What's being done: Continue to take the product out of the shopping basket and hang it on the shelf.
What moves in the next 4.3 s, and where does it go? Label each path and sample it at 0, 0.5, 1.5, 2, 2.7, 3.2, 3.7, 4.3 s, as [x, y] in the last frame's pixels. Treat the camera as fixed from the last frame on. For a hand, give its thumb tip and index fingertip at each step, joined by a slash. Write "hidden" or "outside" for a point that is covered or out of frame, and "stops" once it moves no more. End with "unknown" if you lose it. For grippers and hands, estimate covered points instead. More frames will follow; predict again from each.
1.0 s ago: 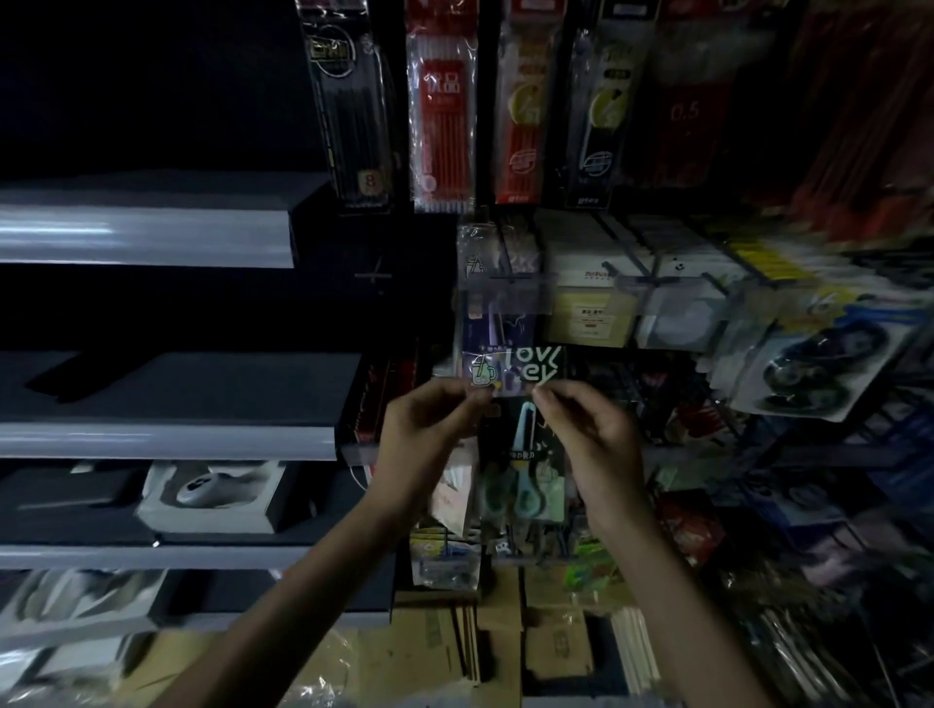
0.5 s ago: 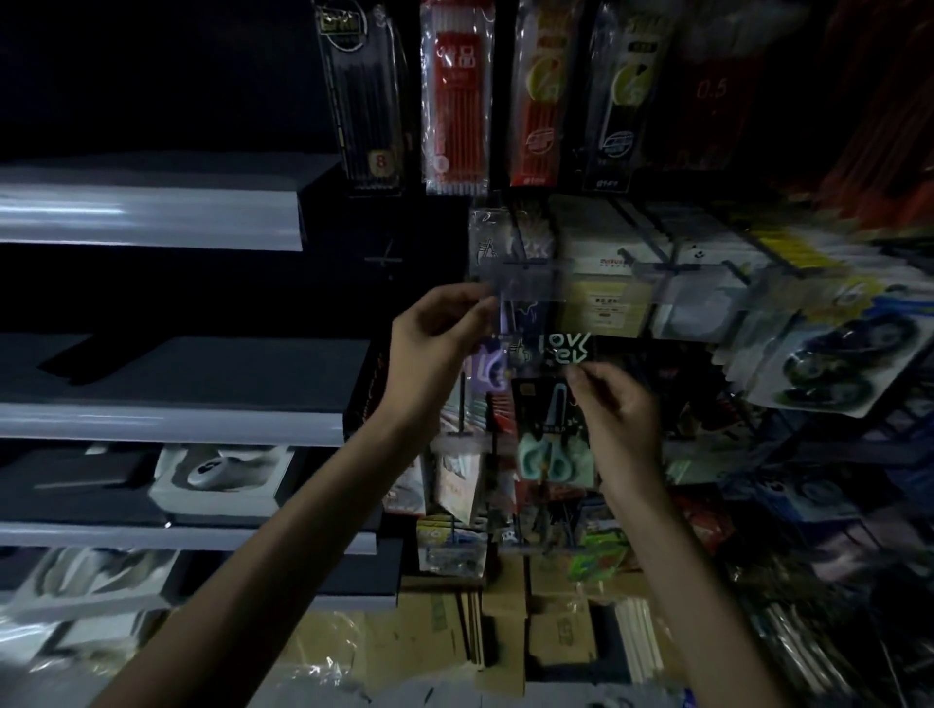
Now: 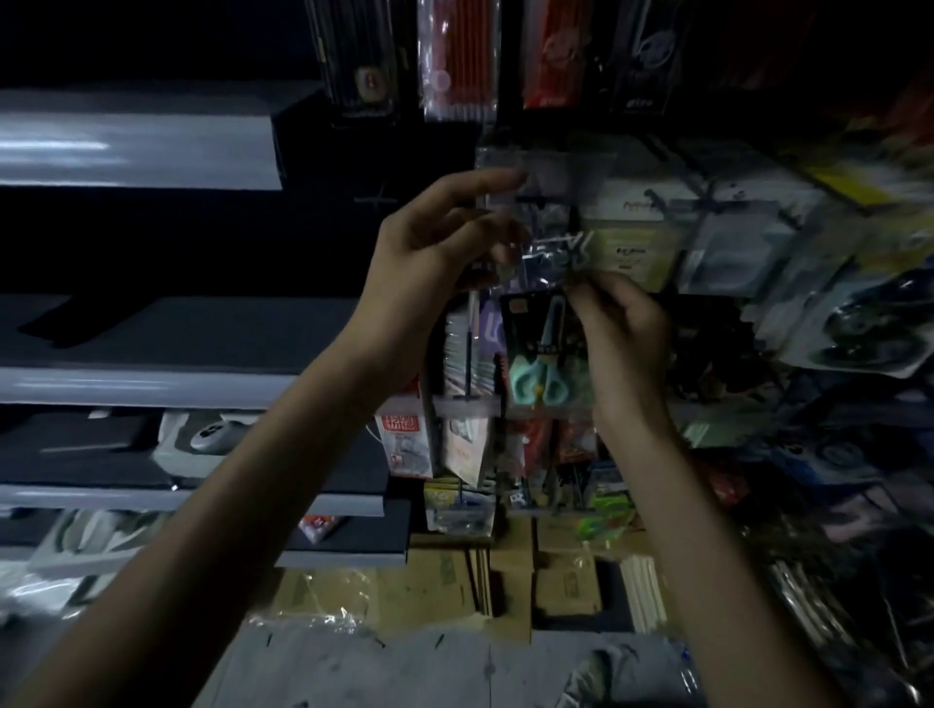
packaged teal scissors: [541, 333] [527, 296] [524, 296] [530, 300] [520, 296] [517, 273] [519, 277] [523, 279]
clear plastic price tag holder: [540, 174] [540, 175] [542, 176] [531, 223] stops
left hand: [495, 228]/[511, 192] [493, 255]/[504, 204] [497, 253]/[510, 195] [466, 309]/[465, 285] [484, 299]/[480, 310] [485, 272]/[480, 282] [491, 317]/[481, 279] [500, 318]/[478, 292]
right hand: [573, 281]/[561, 289] [560, 234]/[543, 251] [556, 235]/[543, 242] [563, 237]/[563, 240] [540, 282]/[567, 266] [530, 256]/[560, 249] [526, 309]/[568, 281] [534, 310]/[574, 281]

